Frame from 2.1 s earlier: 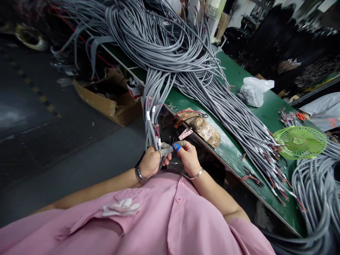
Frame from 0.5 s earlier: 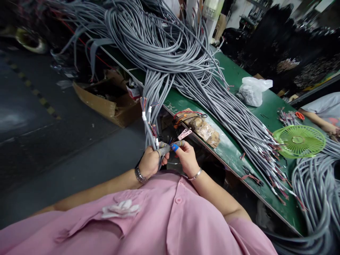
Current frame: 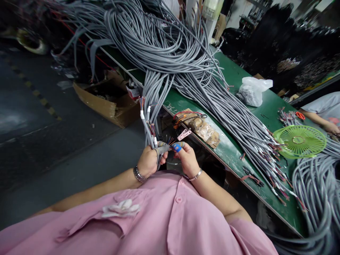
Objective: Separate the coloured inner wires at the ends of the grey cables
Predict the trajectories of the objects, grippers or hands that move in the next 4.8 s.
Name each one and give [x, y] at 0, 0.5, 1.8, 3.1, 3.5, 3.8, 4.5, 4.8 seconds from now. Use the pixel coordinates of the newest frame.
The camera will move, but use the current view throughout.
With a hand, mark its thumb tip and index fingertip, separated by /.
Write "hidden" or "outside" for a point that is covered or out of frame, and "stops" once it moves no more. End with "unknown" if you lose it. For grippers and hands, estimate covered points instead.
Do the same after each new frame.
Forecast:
left hand: [168, 147]/[166, 151] [173, 149]/[171, 153] [173, 150]/[171, 153] [173, 146]/[172, 150] stops
right hand: [177, 145]/[176, 147] [193, 131]/[182, 136] [191, 132]/[184, 134] stops

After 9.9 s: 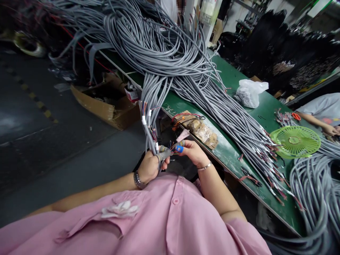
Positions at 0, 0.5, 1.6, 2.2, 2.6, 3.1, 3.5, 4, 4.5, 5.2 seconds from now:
bunch of grey cables with coloured wire ends: [150, 135] [160, 137] [148, 135] [151, 130] [156, 130] [155, 130] [155, 130] [152, 132] [150, 131] [149, 133]
left hand: [170, 152]/[168, 156] [174, 157]/[171, 160] [168, 148]/[167, 151] [170, 147]/[172, 151] [174, 147]/[174, 151] [173, 147]/[173, 150] [174, 147]/[173, 151] [171, 148]/[170, 152] [171, 147]/[170, 150] [169, 149]/[168, 153]
right hand: [177, 148]/[176, 148] [174, 146]/[173, 150] [174, 145]/[176, 148] [188, 134]/[182, 139] [189, 132]/[180, 135] [188, 131]/[181, 136] [190, 131]/[180, 135] [189, 134]/[181, 136] [189, 132]/[181, 137] [186, 138]/[176, 141]

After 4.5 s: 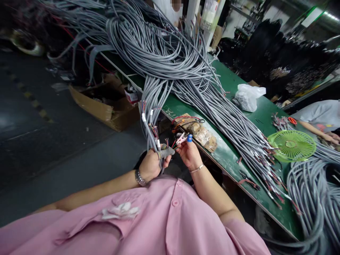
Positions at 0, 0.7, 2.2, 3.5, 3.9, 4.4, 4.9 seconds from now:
left hand: [171, 150]/[170, 153] [169, 151]/[167, 155] [171, 149]/[169, 152] [172, 157]/[170, 161] [172, 156]/[169, 159] [170, 150]/[169, 154] [173, 150]/[171, 153]
right hand: [189, 135]/[181, 139] [186, 140]/[176, 144] [189, 134]/[182, 137] [176, 150]/[174, 152] [173, 152]/[174, 152] [190, 135]/[181, 139] [188, 134]/[181, 138]

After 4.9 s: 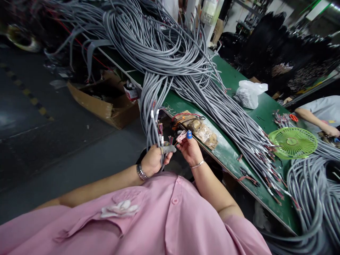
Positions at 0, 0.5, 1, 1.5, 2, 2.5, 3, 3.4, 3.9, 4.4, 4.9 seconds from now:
bunch of grey cables with coloured wire ends: [154, 132] [150, 131] [151, 132] [152, 132] [150, 133] [164, 144] [156, 139] [157, 139] [144, 137] [149, 136] [147, 138]
left hand: [174, 147]/[171, 150] [170, 146]/[169, 149] [172, 147]/[171, 149] [172, 148]/[170, 151] [171, 146]/[174, 147] [176, 164]/[172, 167] [168, 151]/[170, 162] [170, 153]/[171, 162] [155, 139]/[162, 142] [164, 148]/[169, 149] [157, 140]/[165, 144]
right hand: [189, 132]/[181, 135] [188, 134]/[182, 136] [190, 132]/[183, 137] [194, 132]/[184, 137] [187, 140]/[184, 143] [170, 153]/[171, 152] [175, 149]/[173, 150] [173, 152]/[173, 154] [181, 163]/[181, 164] [176, 155]/[175, 156] [167, 151]/[166, 153]

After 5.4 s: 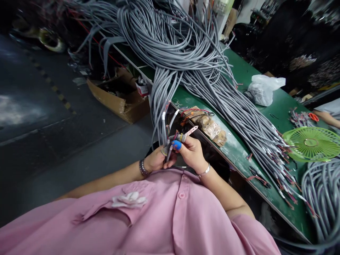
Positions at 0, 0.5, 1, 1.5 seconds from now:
bunch of grey cables with coloured wire ends: [163, 132] [169, 140] [177, 142] [181, 142]
left hand: [172, 145]/[176, 158] [182, 164]/[175, 170] [185, 161]/[182, 174] [192, 163]/[188, 169]
right hand: [175, 143]/[172, 144] [177, 146]/[174, 140] [185, 159]/[183, 152] [199, 168]/[196, 160]

